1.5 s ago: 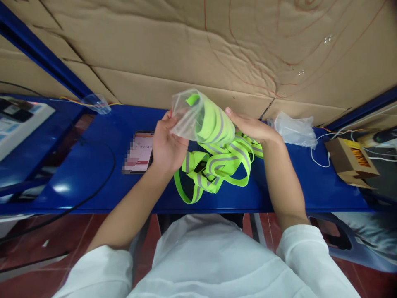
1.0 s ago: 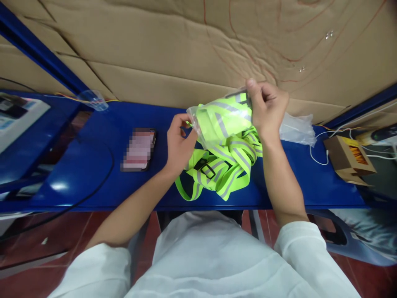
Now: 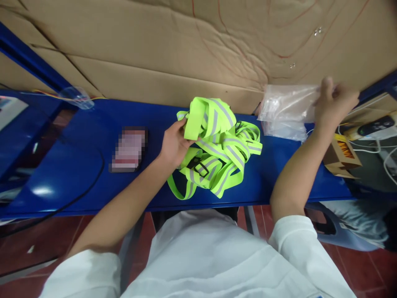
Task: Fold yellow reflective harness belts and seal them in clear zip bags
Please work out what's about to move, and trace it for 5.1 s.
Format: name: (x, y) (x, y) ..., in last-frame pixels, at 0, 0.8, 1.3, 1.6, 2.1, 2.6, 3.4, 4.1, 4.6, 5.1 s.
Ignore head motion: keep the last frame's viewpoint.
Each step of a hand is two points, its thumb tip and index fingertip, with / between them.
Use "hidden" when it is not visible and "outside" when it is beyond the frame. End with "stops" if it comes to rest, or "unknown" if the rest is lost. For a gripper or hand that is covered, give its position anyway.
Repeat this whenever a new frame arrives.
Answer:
clear zip bag: (288, 103) (282, 124) (281, 124) (282, 126) stops
yellow reflective harness belt: (208, 120) (208, 126) (208, 126) (209, 126) (203, 133) (209, 123) (209, 123) (206, 130) (205, 131) (207, 143)
yellow reflective harness belt: (220, 162) (220, 162) (220, 162) (220, 162) (220, 162) (232, 139) (237, 133) (241, 136) (237, 131) (237, 131)
left hand: (189, 118)/(192, 122) (196, 120)/(196, 124) (197, 121)/(196, 125) (199, 124)/(192, 119) (199, 176)/(193, 144) (216, 162)/(211, 131) (217, 158)/(220, 133) (209, 165)/(210, 165) (199, 146)/(188, 118) (198, 155)/(206, 141)
right hand: (328, 88)/(321, 100) (292, 106)/(283, 116) (280, 113)/(285, 114) (279, 112)/(275, 121) (255, 145)/(252, 125) (223, 156)/(223, 132) (220, 164)/(213, 149) (234, 175)/(225, 169) (220, 140)/(214, 131) (215, 142)/(210, 148)

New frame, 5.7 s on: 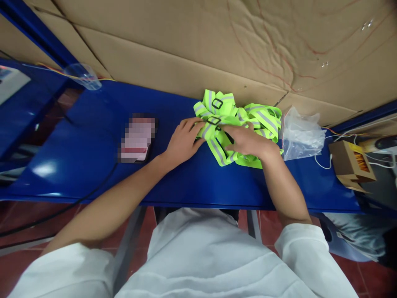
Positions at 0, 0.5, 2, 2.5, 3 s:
yellow reflective harness belt: (217, 139) (215, 136) (217, 126) (246, 50) (209, 45)
left hand: (205, 138)/(206, 125) (201, 121)/(209, 126) (218, 123)/(212, 120) outside unknown
right hand: (229, 147)/(218, 130) (215, 130)/(221, 129) (228, 110)/(230, 94) (257, 109)/(260, 101) (284, 124)/(291, 82)

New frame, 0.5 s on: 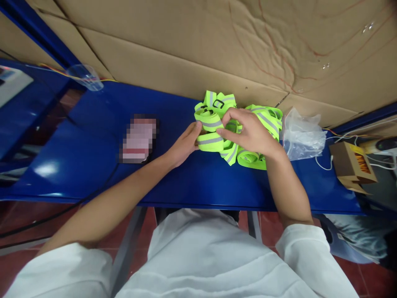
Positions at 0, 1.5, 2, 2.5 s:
yellow reflective harness belt: (216, 137) (218, 127) (248, 52) (211, 46)
left hand: (202, 122)/(210, 126) (220, 124)/(214, 121) outside unknown
right hand: (216, 131)/(222, 130) (230, 111)/(232, 95) (259, 110)/(261, 102) (285, 125)/(293, 84)

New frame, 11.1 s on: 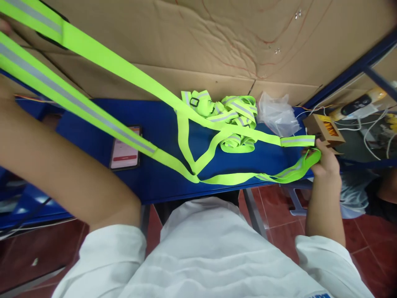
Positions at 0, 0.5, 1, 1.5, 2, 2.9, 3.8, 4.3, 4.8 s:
yellow reflective harness belt: (192, 137) (194, 139) (205, 140) (211, 136) (211, 138) (222, 93) (212, 112) (210, 111) (208, 111)
right hand: (318, 138)/(317, 145) (327, 126)/(329, 123) (302, 62)/(318, 14) (241, 68)/(238, 10) (247, 66)/(246, 15) (234, 32)/(227, 47) (219, 64)/(220, 70) (226, 56)/(221, 66) (217, 49)/(214, 72)

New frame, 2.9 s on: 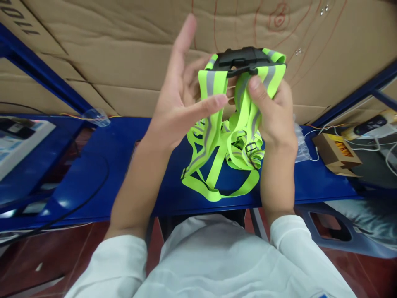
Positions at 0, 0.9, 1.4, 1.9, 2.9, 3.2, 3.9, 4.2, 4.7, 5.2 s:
yellow reflective harness belt: (230, 120) (220, 134) (219, 133) (217, 132) (216, 135) (211, 134) (205, 135) (217, 130) (221, 120) (220, 128)
left hand: (229, 94)/(208, 34) (218, 88)/(220, 98) (214, 90)/(221, 100) (218, 86)/(218, 107) (235, 110)/(227, 99) (231, 103)/(225, 96) (224, 111)/(219, 100) (236, 128)/(237, 116) (235, 105)/(239, 110) (238, 132)/(235, 117)
right hand: (239, 78)/(234, 86) (227, 98)/(228, 100) (233, 93)/(229, 98) (226, 87)/(223, 102) (217, 104)/(209, 101) (219, 93)/(238, 119) (221, 99)/(219, 74) (231, 90)/(236, 109) (239, 80)/(233, 74) (229, 93)/(233, 101)

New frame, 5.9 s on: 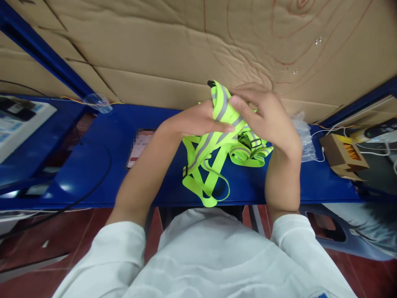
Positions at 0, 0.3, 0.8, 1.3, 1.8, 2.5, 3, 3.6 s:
yellow reflective harness belt: (216, 132) (218, 138) (231, 131) (227, 121) (216, 123) (219, 119) (212, 112) (228, 110)
left hand: (237, 134)/(236, 117) (234, 135)/(237, 121) (245, 122)/(246, 119) (242, 141)/(242, 139) (241, 132)/(235, 130) (231, 143)/(233, 142) (224, 134)/(226, 132) (236, 137)/(238, 125)
right hand: (228, 102)/(224, 111) (218, 114)/(215, 109) (230, 104)/(230, 93) (236, 84)/(230, 92) (215, 116)/(214, 92) (229, 86)/(220, 105) (210, 114)/(213, 87) (225, 87)/(233, 93)

